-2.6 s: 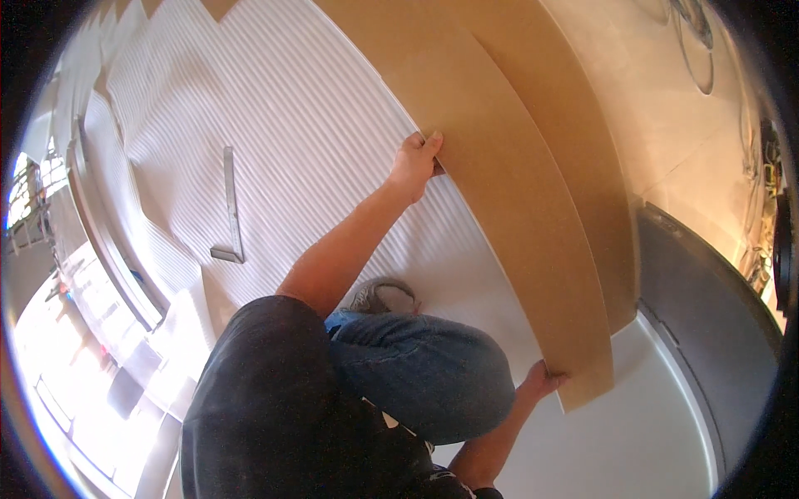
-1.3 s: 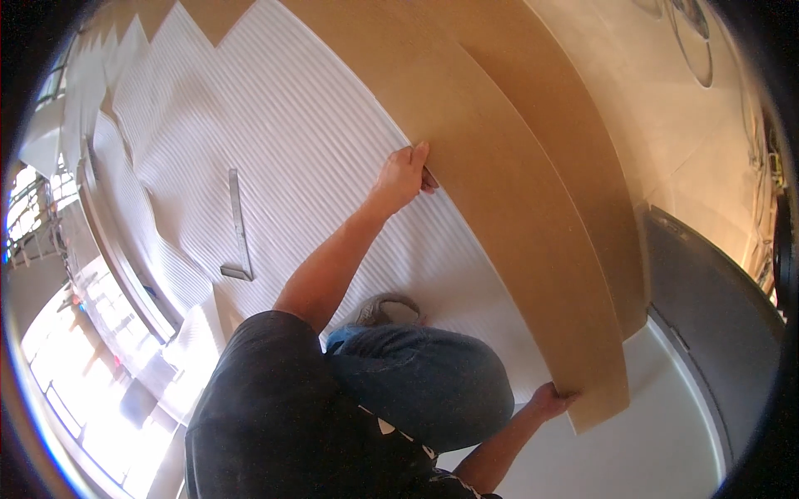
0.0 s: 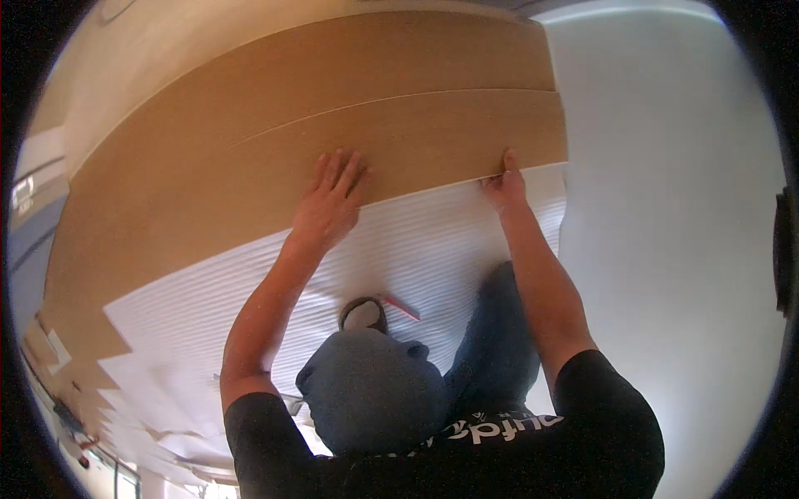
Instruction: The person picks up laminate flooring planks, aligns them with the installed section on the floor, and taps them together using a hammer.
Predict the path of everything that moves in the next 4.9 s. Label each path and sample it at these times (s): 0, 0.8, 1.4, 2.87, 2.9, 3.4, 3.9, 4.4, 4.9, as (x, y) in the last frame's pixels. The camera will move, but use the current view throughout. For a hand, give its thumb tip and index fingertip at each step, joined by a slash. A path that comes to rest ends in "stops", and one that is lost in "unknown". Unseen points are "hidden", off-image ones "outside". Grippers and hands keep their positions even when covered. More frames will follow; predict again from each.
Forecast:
light oak laminate plank: (343, 152) (368, 150) (336, 152) (361, 177) (360, 180) (298, 190) (286, 170) (252, 141) (252, 141)
metal try square: (247, 401) (247, 401) (247, 401) (247, 401) (247, 401) (247, 401) (247, 401) (247, 401) (267, 388)
left hand: (354, 199)/(367, 168) (355, 196)/(369, 170) (354, 196)/(366, 170) (426, 72)/(428, 16) (426, 72)/(429, 15) (421, 116)/(417, 75) (328, 217)/(303, 178) (283, 285)/(263, 276) (294, 384)/(291, 392)
right hand: (511, 151)/(501, 146) (498, 153)/(494, 154) (498, 156)/(492, 159) (453, 164)/(448, 169) (453, 163)/(448, 168) (460, 164)/(449, 162) (474, 161)/(464, 166) (439, 237)/(446, 242) (463, 290)/(474, 281)

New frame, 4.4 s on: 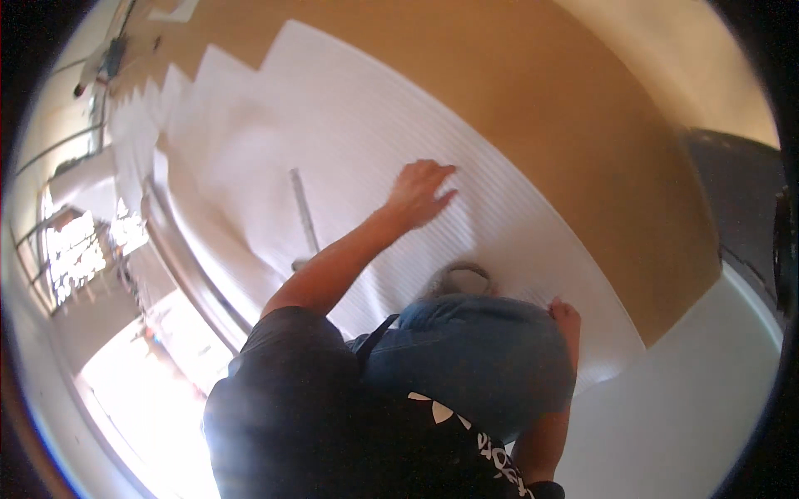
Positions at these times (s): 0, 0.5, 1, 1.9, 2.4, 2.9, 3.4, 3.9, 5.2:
metal try square: (307, 227) (309, 228) (294, 217) (319, 230) stops
left hand: (453, 193)/(451, 170) (323, 250)/(310, 251) (308, 249)/(307, 246) (276, 448)/(273, 431) (266, 490)/(267, 473) (213, 449)/(216, 434) (186, 407)/(191, 397) (128, 363)/(139, 358) (62, 128)/(67, 127)
right hand: (555, 297)/(550, 306) (503, 343)/(513, 347) (487, 315)/(498, 318) outside outside outside (141, 496)/outside (42, 261)/(47, 266) unknown

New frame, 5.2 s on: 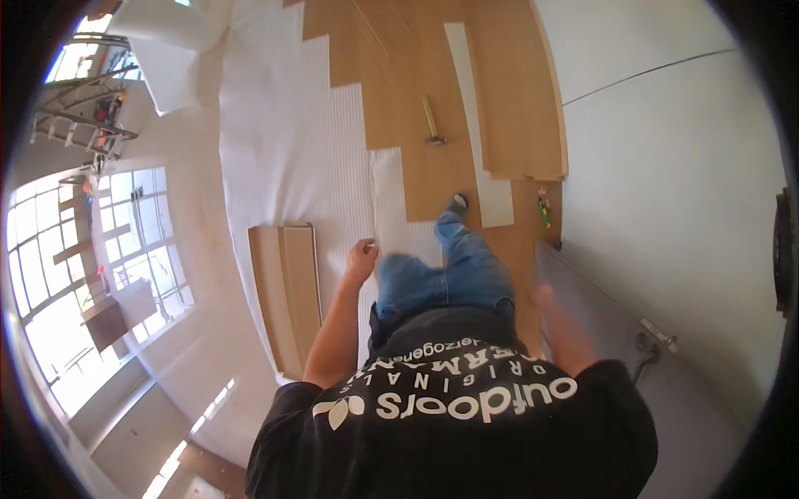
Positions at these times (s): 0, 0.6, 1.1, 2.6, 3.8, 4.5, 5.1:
claw hammer with yellowish handle: (431, 124) (431, 124) (413, 114) (403, 397) (449, 471) (508, 471) (537, 456)
left hand: (365, 246)/(361, 238) (401, 188)/(402, 187) (375, 179)/(378, 176) (549, 306)/(549, 304) (541, 434)/(540, 429) (541, 462)/(539, 459) (538, 469)/(536, 465)
right hand: (514, 286)/(517, 288) (434, 130)/(442, 131) (424, 136)/(426, 133) (403, 394)/(407, 385) (457, 464)/(455, 460) (517, 468)/(518, 464) (546, 456)/(544, 452)

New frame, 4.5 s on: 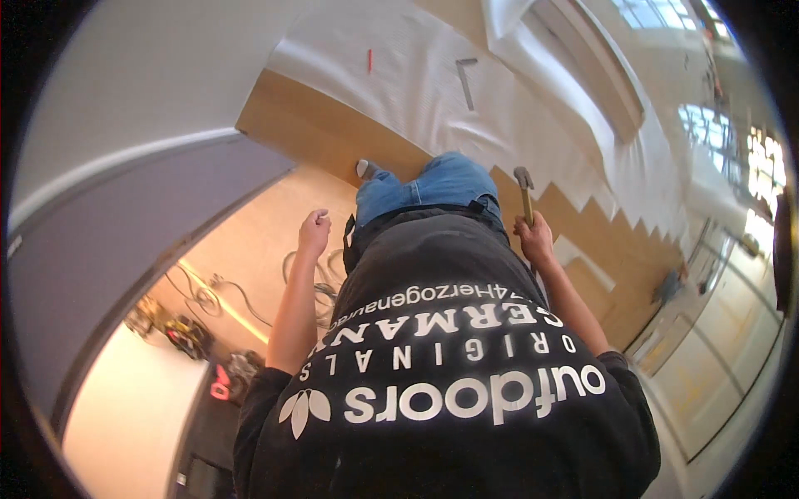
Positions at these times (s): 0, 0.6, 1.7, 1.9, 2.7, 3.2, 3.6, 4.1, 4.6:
light oak laminate plank: (375, 140) (375, 140) (375, 140) (387, 147) (383, 149) (384, 153) (385, 155) (385, 152) (359, 138)
claw hammer with yellowish handle: (527, 202) (411, 228) (425, 233) (442, 222) (430, 146) (435, 146) (440, 147) (446, 148) (456, 152)
left hand: (330, 218)/(328, 212) (322, 210)/(328, 207) (350, 126)/(358, 119) (362, 123)/(369, 113) (355, 130)/(367, 116) (356, 124)/(367, 112) (361, 126)/(368, 115) stops
right hand: (517, 218)/(522, 222) (406, 249)/(413, 245) (412, 233)/(416, 234) (426, 212)/(430, 215) (435, 144)/(437, 138) (435, 152)/(437, 145) (437, 150)/(439, 142) (439, 153)/(443, 144) (454, 161)/(461, 154)

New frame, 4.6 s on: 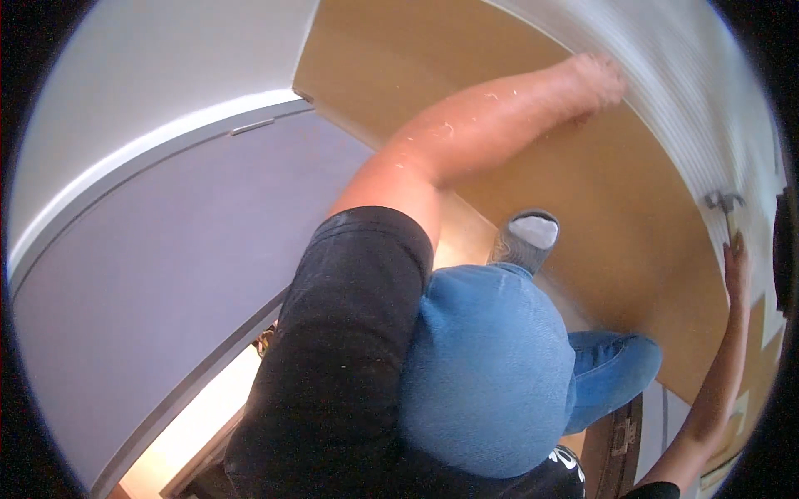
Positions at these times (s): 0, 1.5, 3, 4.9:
light oak laminate plank: (587, 137) (639, 193) (627, 173) hidden
claw hammer with yellowish handle: (730, 222) hidden (734, 222) (650, 281)
left hand: (596, 110)/(618, 91) (579, 117)/(614, 80) (587, 122)/(614, 88) unknown
right hand: (733, 249)/(743, 236) (744, 258)/(749, 247) (735, 249)/(741, 228) (609, 359)/(618, 348)

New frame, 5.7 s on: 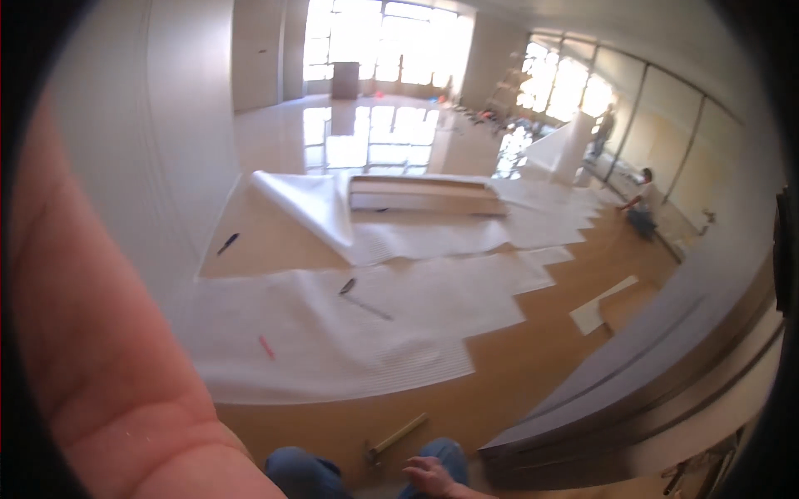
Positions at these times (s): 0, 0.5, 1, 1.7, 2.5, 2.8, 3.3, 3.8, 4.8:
light oak laminate plank: (343, 418) (343, 418) (343, 418) (249, 417) (251, 415) (260, 416) (283, 415) (338, 428) (338, 428)
left hand: (173, 275)/(170, 161) (175, 428)/(145, 370) (167, 405)/(145, 375) (205, 451)/(195, 456) (209, 448)/(197, 452) (209, 448)/(196, 452) (209, 448)/(196, 452) (207, 453)/(197, 453) (324, 427)/(324, 410)
right hand: (406, 481)/(402, 470) (414, 471)/(410, 465) (395, 449)/(388, 445) (272, 398)/(269, 395) (206, 396)/(206, 391) (200, 393)/(204, 389) (202, 393)/(205, 390) (228, 421)/(220, 398) (396, 443)/(388, 441)

